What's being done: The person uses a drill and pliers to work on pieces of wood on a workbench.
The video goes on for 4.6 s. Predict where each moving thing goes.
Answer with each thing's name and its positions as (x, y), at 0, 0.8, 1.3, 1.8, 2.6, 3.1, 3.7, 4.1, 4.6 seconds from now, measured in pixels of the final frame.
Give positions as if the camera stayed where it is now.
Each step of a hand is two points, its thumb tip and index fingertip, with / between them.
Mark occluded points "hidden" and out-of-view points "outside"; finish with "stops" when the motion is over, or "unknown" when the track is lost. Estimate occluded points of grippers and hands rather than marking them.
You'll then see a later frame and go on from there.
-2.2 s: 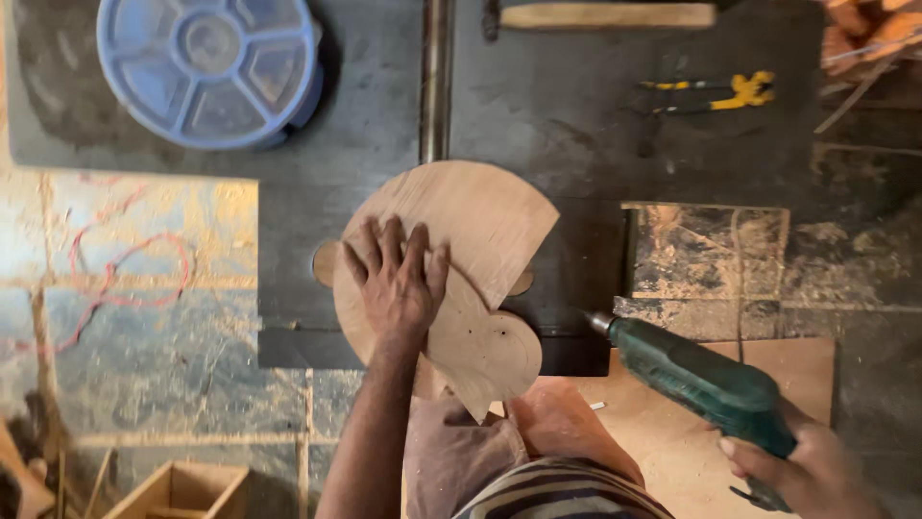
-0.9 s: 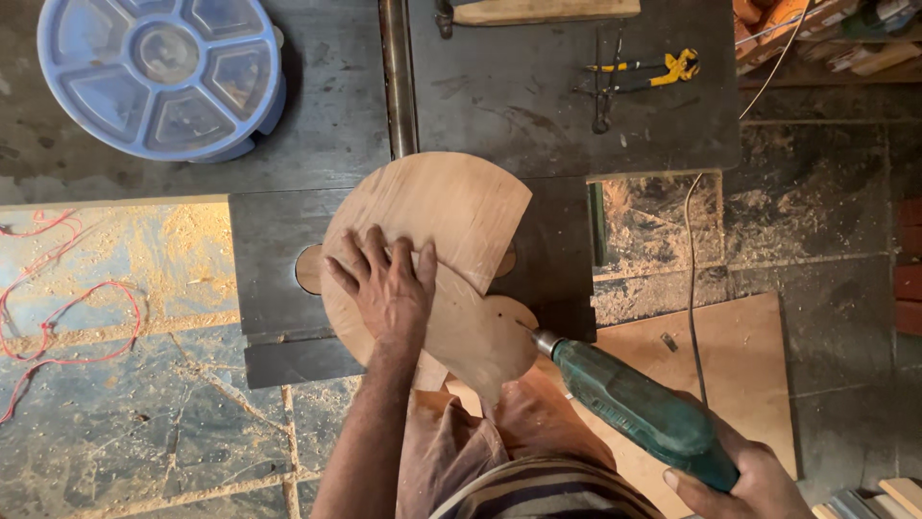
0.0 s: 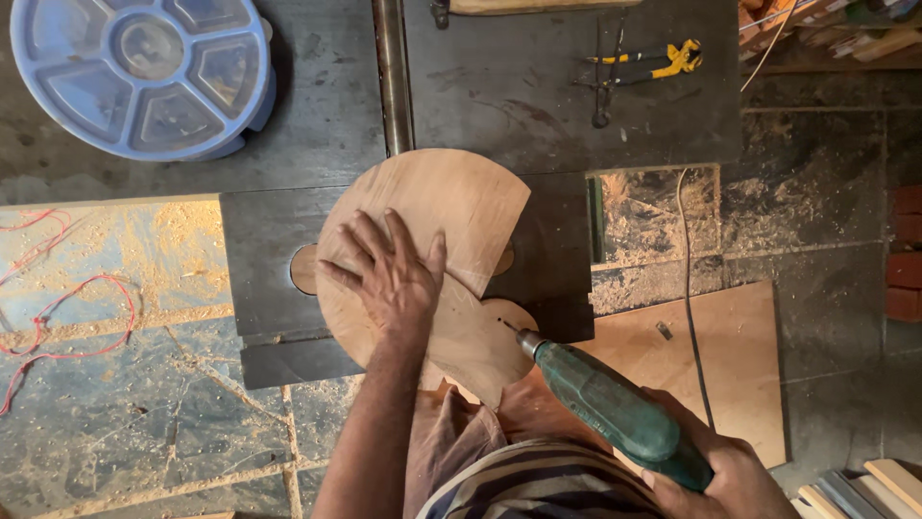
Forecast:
green electric drill: (615, 409) (605, 405) (607, 405) (610, 400) (601, 400) (595, 380) (596, 377) (602, 378) (611, 379)
right hand: (645, 468)/(638, 392) (634, 460)/(635, 382) (637, 460)/(639, 381) (641, 459)/(643, 379) (625, 458)/(631, 375) (605, 440)/(613, 366) (607, 440)/(620, 350) (620, 435)/(624, 367) (635, 440)/(649, 364)

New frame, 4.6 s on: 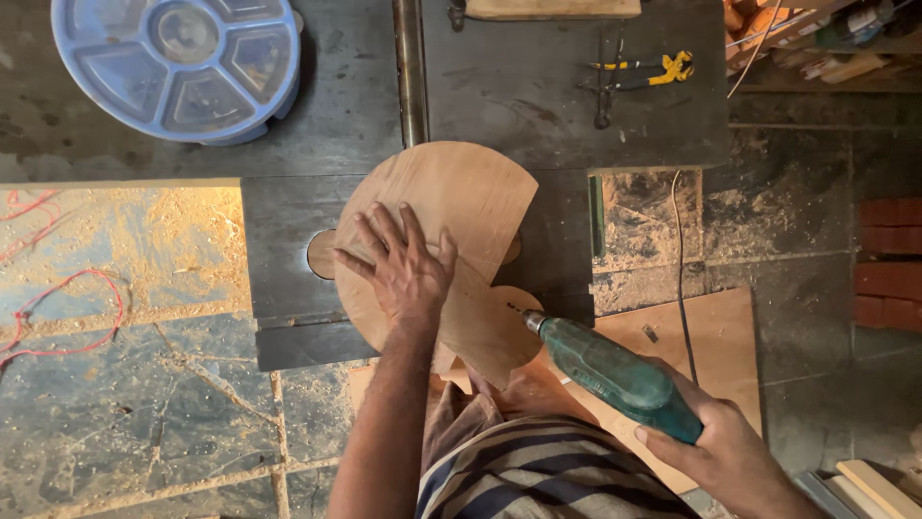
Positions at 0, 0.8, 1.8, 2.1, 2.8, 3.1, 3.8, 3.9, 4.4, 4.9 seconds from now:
green electric drill: (614, 373) (611, 376) (591, 395) (595, 400) (608, 406) (609, 409) (609, 403) (610, 406) (639, 385) (631, 374)
large rounded plywood piece: (436, 236) (438, 235) (442, 226) (443, 225) (442, 223) (443, 222) (439, 216) (440, 219) stops
small bird-shaped plywood cutout: (467, 306) (466, 305) (465, 294) (467, 292) (462, 289) (461, 288) (458, 283) (458, 286) (466, 296) (464, 297)
right hand: (636, 430)/(649, 360) (633, 432)/(641, 360) (652, 424)/(639, 375) (668, 430)/(647, 379) (685, 439)/(659, 392) (699, 440)/(673, 391) (686, 432)/(661, 386) (690, 433)/(665, 387) (701, 410)/(683, 354) (686, 419)/(668, 339)

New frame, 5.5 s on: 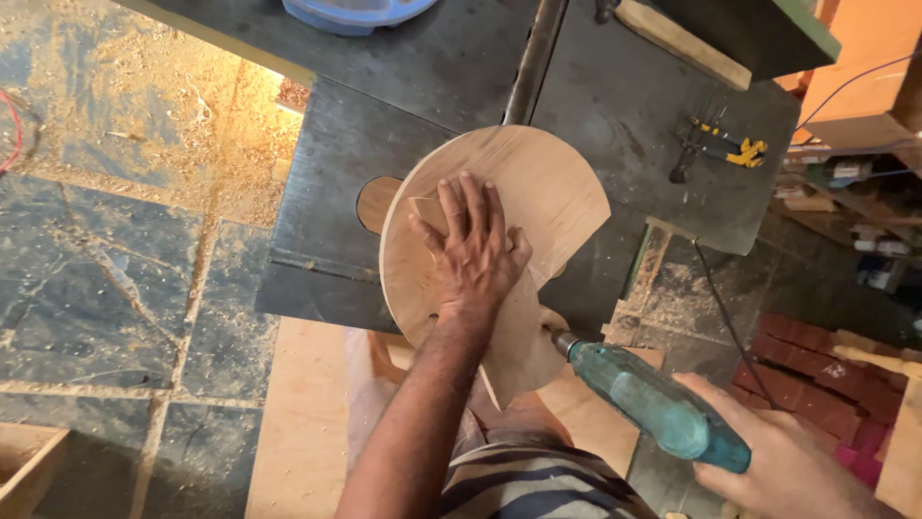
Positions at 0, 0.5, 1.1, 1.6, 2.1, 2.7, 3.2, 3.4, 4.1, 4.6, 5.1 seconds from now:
green electric drill: (650, 399) (643, 392) (700, 405) (680, 393) (660, 398) (673, 403) (646, 396) (645, 394) (643, 389) (646, 380) (636, 385)
right hand: (700, 469)/(683, 376) (678, 460)/(675, 373) (735, 469)/(749, 410) (714, 460)/(713, 411) (693, 466)/(700, 390) (705, 470)/(711, 394) (674, 459)/(674, 376) (679, 460)/(674, 372) (676, 446)/(676, 370) (687, 448)/(676, 363) (674, 447)/(668, 362)

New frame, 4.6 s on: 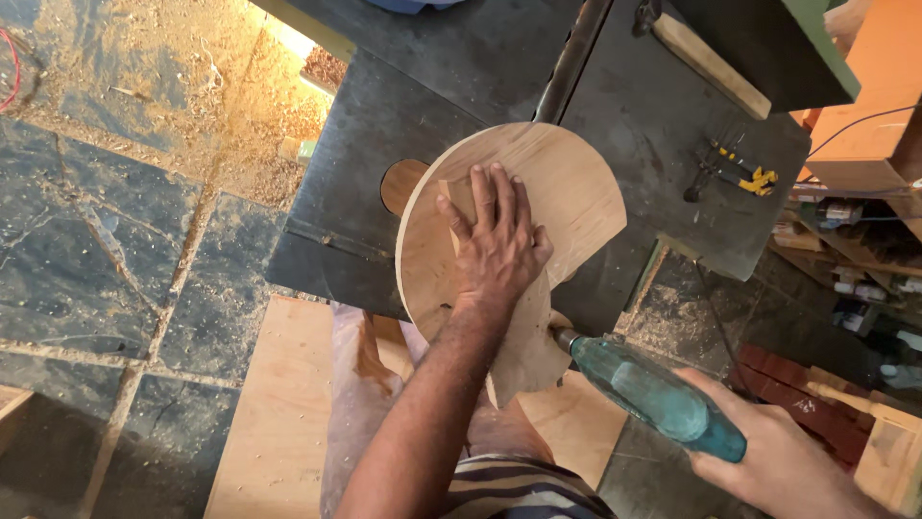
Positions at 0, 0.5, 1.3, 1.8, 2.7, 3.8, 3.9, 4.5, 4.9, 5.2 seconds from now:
green electric drill: (653, 392) (647, 398) (696, 412) (664, 413) (678, 400) (710, 282) (692, 233) (664, 165) stops
large rounded plywood piece: (509, 222) (511, 227) (505, 227) (502, 225) (500, 221) (482, 230) (484, 219) (511, 215) stops
small bird-shaped plywood cutout: (509, 303) (508, 307) (505, 301) (506, 299) (506, 296) (490, 308) (487, 300) (496, 303) (499, 283) (495, 277)
left hand: (535, 229)/(511, 182) (533, 229)/(512, 180) (529, 227)/(507, 180) (530, 226)/(508, 179) (536, 224)/(508, 177) (514, 227)/(487, 173) (513, 225)/(489, 165) (506, 212)/(417, 186) (515, 188)/(411, 170) (512, 185)/(403, 168)
right hand: (692, 461)/(682, 377) (682, 458)/(677, 375) (718, 473)/(724, 420) (692, 477)/(694, 399) (704, 458)/(712, 386) (711, 333)/(732, 271) (678, 294)/(710, 234) (673, 216)/(691, 186) (722, 193)/(743, 157) (749, 187)/(762, 172)

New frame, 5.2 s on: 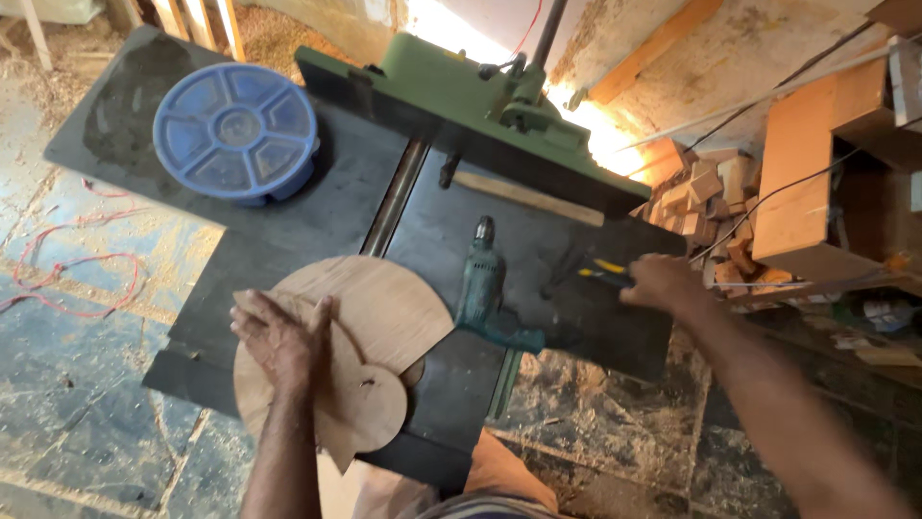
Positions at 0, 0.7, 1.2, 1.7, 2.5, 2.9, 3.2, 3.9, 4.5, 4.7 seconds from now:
yellow and black pliers: (612, 274) (460, 360) (386, 376) (381, 382) (363, 373) (344, 364) (356, 355) (367, 362) (382, 368) (382, 367)
large rounded plywood piece: (346, 332) (353, 336) (345, 334) (341, 340) (328, 323) (323, 330) (325, 327) (323, 332) stops
small bird-shaped plywood cutout: (331, 378) (338, 376) (333, 368) (330, 375) (324, 356) stops
left hand: (331, 302)/(246, 294) (335, 303)/(264, 289) (336, 298)/(280, 274) (343, 308)/(290, 278) (338, 312)/(294, 283) (333, 312)/(284, 289) stops
right hand: (628, 297)/(643, 283) (462, 340)/(451, 327) (388, 390)/(393, 332) (381, 374)/(380, 368) (389, 369)/(370, 372) (357, 356)/(344, 378) (382, 360)/(342, 306) (401, 353)/(380, 365) (401, 381)/(401, 323) (416, 359)/(393, 331)

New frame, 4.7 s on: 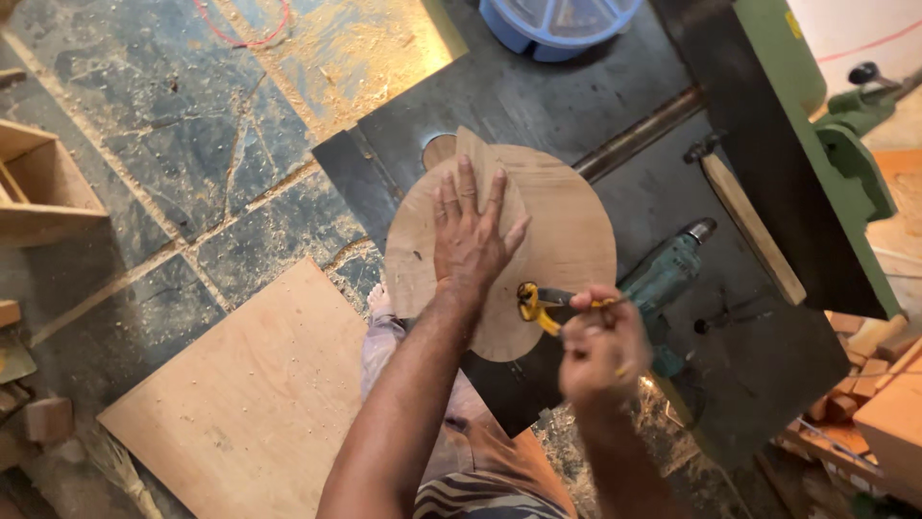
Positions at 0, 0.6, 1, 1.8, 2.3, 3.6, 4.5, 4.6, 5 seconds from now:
yellow and black pliers: (555, 310) (576, 296) (561, 322) (524, 282) (573, 293) (572, 291) (551, 306) (555, 307) (547, 292)
right hand: (597, 329)/(595, 288) (618, 337)/(620, 250) (601, 354)/(637, 312) (559, 248)/(538, 274) (627, 330)/(647, 242) (639, 315)/(658, 231) (623, 330)/(631, 302) (635, 327)/(634, 298) (618, 282)/(588, 274)

